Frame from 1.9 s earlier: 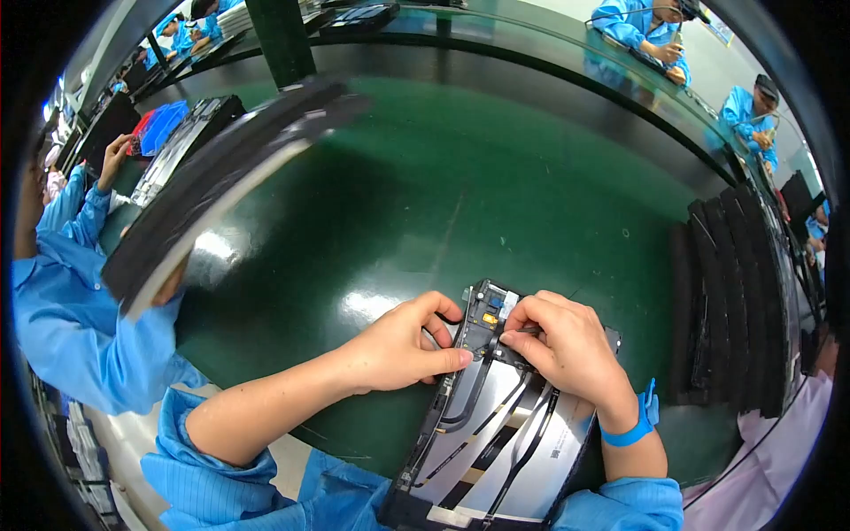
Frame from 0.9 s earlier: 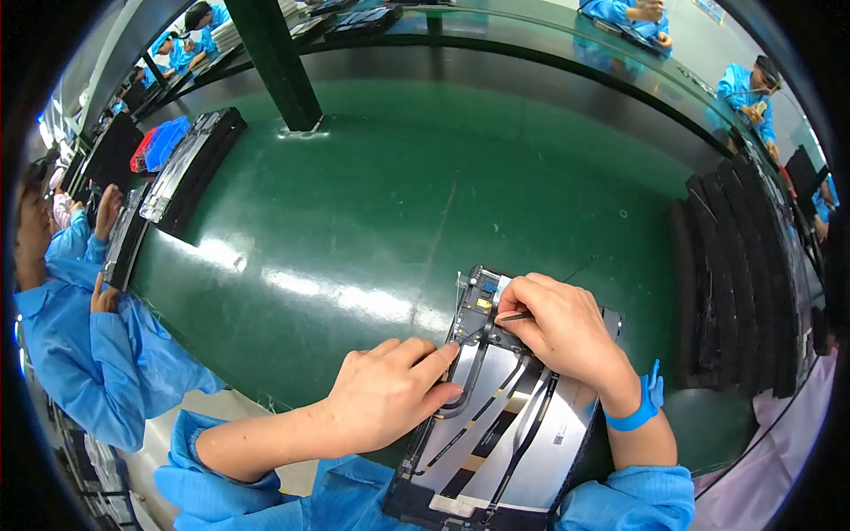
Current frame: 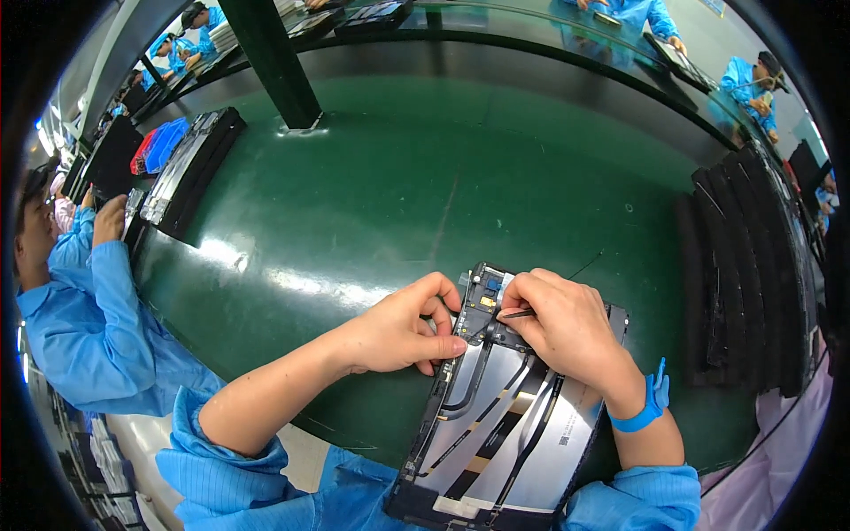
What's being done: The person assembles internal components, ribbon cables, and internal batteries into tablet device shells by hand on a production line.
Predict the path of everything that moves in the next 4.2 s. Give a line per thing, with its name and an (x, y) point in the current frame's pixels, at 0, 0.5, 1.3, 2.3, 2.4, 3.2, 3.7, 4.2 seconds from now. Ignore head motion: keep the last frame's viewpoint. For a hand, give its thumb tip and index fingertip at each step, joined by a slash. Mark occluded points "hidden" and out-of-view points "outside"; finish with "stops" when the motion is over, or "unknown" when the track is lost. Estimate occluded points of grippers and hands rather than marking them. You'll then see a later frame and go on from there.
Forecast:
open tablet shell with ribbon cables: (507, 402) (491, 390) (508, 402) (505, 409) (506, 407) (514, 405) (523, 409) (524, 407)
thin black pry tool: (519, 313) (501, 302) (516, 319) (538, 310) (543, 313) (521, 361) (511, 364) (507, 366)
left hand: (467, 347)/(454, 313) (445, 335)/(437, 303) (455, 354)/(449, 324) (462, 349)/(456, 322) (463, 350)/(457, 324) (465, 325)/(482, 240) (472, 334)/(541, 279) (464, 339)/(535, 262)
right hand: (508, 317)/(518, 307) (492, 305)/(502, 295) (509, 321)/(517, 311) (513, 325)/(523, 316) (515, 329)/(529, 321) (514, 366)/(529, 363) (511, 367)/(521, 362) (511, 371)/(520, 361)

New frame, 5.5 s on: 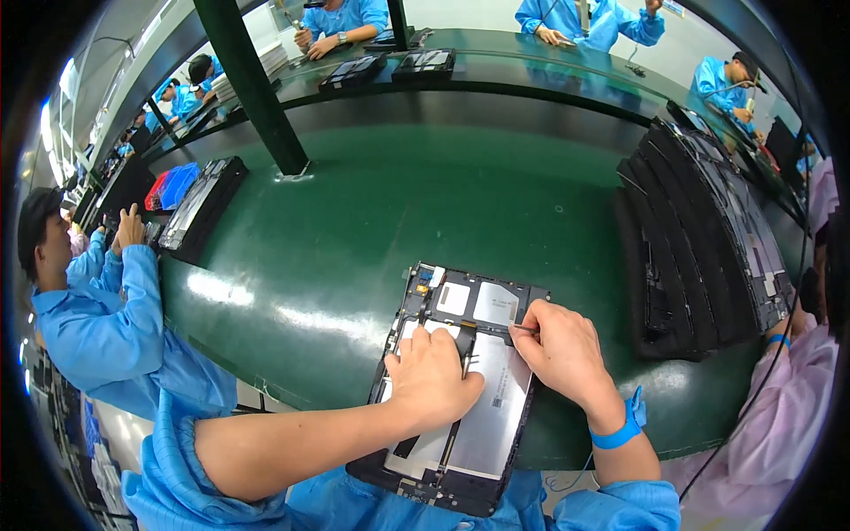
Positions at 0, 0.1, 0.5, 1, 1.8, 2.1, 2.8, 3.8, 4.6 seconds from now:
thin black pry tool: (526, 328) (526, 335) (531, 339) (558, 341) (551, 333) (562, 310) (544, 302) (527, 300) (532, 313)
left hand: (473, 380)/(436, 352) (470, 387)/(441, 357) (509, 405)/(504, 346) (512, 411)/(508, 355) (514, 409)/(512, 356) (507, 399)/(508, 352) (513, 334)/(513, 314) (496, 364)/(507, 331) (493, 398)/(512, 337)
right hand: (517, 334)/(530, 332) (518, 336)/(535, 339) (518, 344)/(534, 345) (535, 352)/(550, 355) (536, 352)/(554, 354) (550, 321)/(559, 306) (539, 332)/(544, 320) (535, 330)/(533, 315) (532, 347)/(539, 327)

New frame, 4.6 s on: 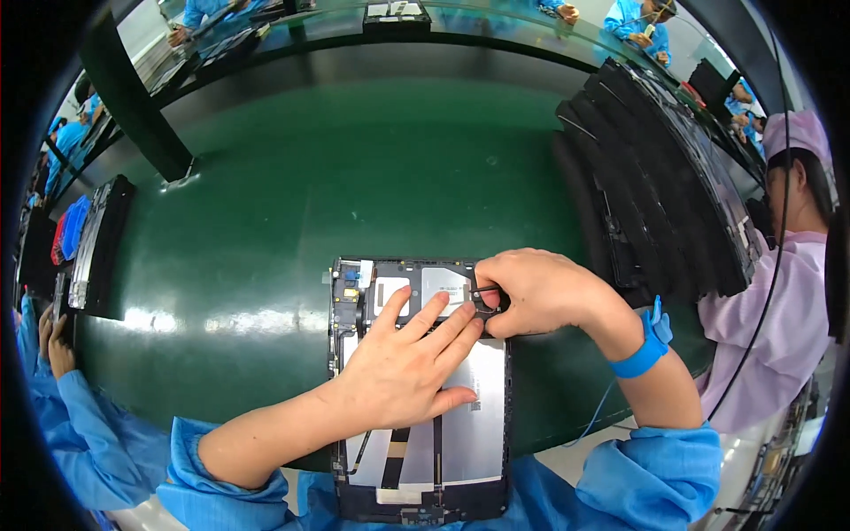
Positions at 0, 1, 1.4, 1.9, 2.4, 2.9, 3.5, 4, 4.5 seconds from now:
thin black pry tool: (487, 289) (469, 299) (485, 312) (508, 332) (503, 338) (499, 337) (494, 325) (499, 329) hidden
left hand: (469, 395)/(473, 323) (472, 405)/(474, 340) (479, 405)/(479, 335) (480, 413)/(478, 332) unknown
right hand: (497, 328)/(499, 303) (459, 300)/(473, 292) (485, 287)/(502, 263) (518, 340)/(528, 332) (517, 339)/(526, 336) (516, 340)/(530, 334) (503, 327)/(523, 324) (510, 333)/(530, 330) (501, 325)/(499, 319)

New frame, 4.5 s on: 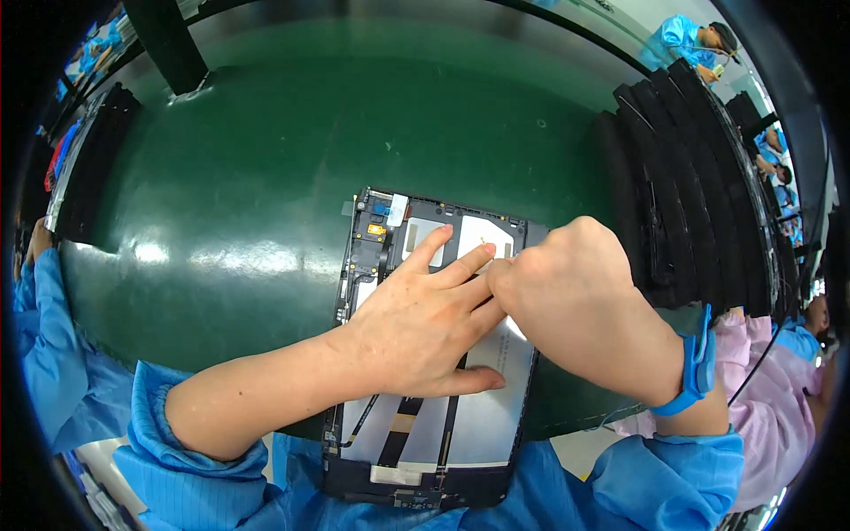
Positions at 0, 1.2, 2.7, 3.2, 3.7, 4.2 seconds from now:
open tablet shell with ribbon cables: (436, 345) (411, 379) (414, 363) stops
thin black pry tool: hidden (361, 390) (362, 314) (368, 307) (379, 221) (373, 222)
left hand: (500, 375)/(500, 291) (367, 455)/(345, 417) (385, 443)/(348, 377) (380, 439)/(345, 375) (377, 439)/(347, 377) (355, 285)/(347, 262)
right hand: (529, 299)/(528, 291) (376, 390)/(366, 384) (357, 353)/(371, 333) (363, 347)/(378, 324) (371, 259)/(380, 245) (368, 258)/(377, 247)

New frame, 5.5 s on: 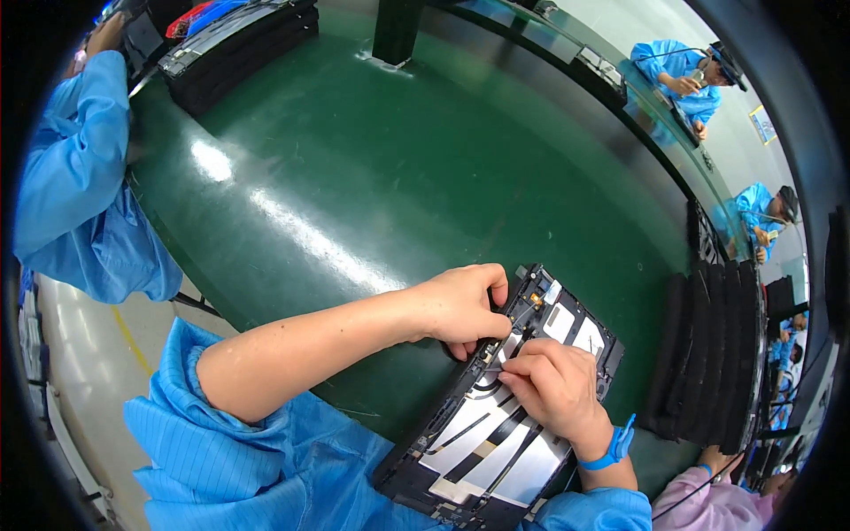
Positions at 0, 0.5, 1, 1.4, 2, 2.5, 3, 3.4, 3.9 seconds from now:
open tablet shell with ribbon cables: (505, 402) (505, 403) (505, 403) (510, 405) (506, 405) (505, 400) (528, 392) (429, 312) (301, 147)
thin black pry tool: (495, 368) (492, 373) (538, 336) (571, 306) (540, 294) (533, 291) hidden hidden hidden
left hand: (507, 333)/(495, 308) (507, 333)/(495, 308) (504, 326)/(498, 304) (506, 331)/(495, 309) (497, 337)/(487, 314) (478, 353)/(498, 329) (463, 438)/(496, 335) (306, 424)/(326, 342) (255, 277)/(272, 174)
right hand: (504, 378)/(511, 369) (503, 377)/(517, 372) (535, 327)/(540, 320) (555, 320)/(564, 296) (529, 321)/(536, 316) (520, 318)/(532, 312) (626, 328)/(640, 325) (454, 395)/(482, 398) (440, 267)/(457, 262)

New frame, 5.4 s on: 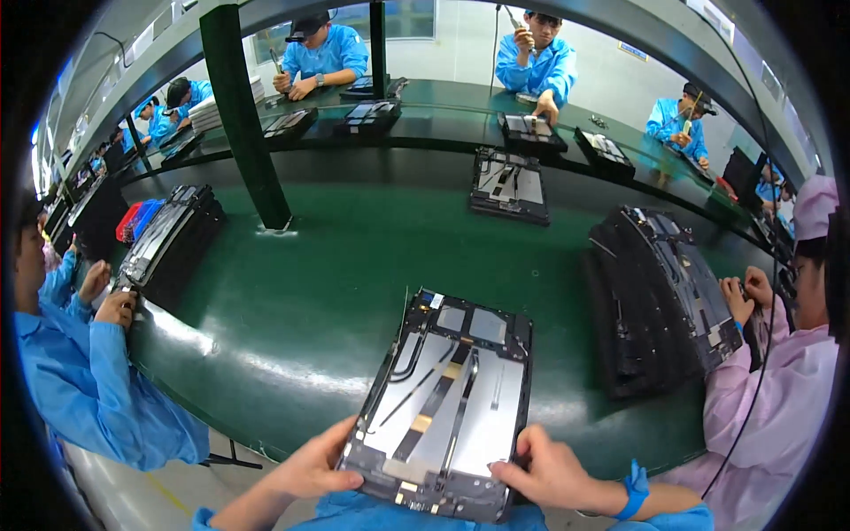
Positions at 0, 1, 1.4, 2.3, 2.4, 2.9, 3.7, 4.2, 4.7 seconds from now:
open tablet shell with ribbon cables: (445, 401) (446, 431) (429, 432) stops
left hand: (367, 480)/(371, 414) outside/(378, 491) (376, 453)/(364, 423) (393, 392)/(389, 379) (392, 392)/(387, 379) (389, 397)/(386, 381) stops
right hand: (492, 468)/(524, 454) (493, 378)/(511, 336) (464, 363)/(465, 351) (429, 370)/(432, 358) stops

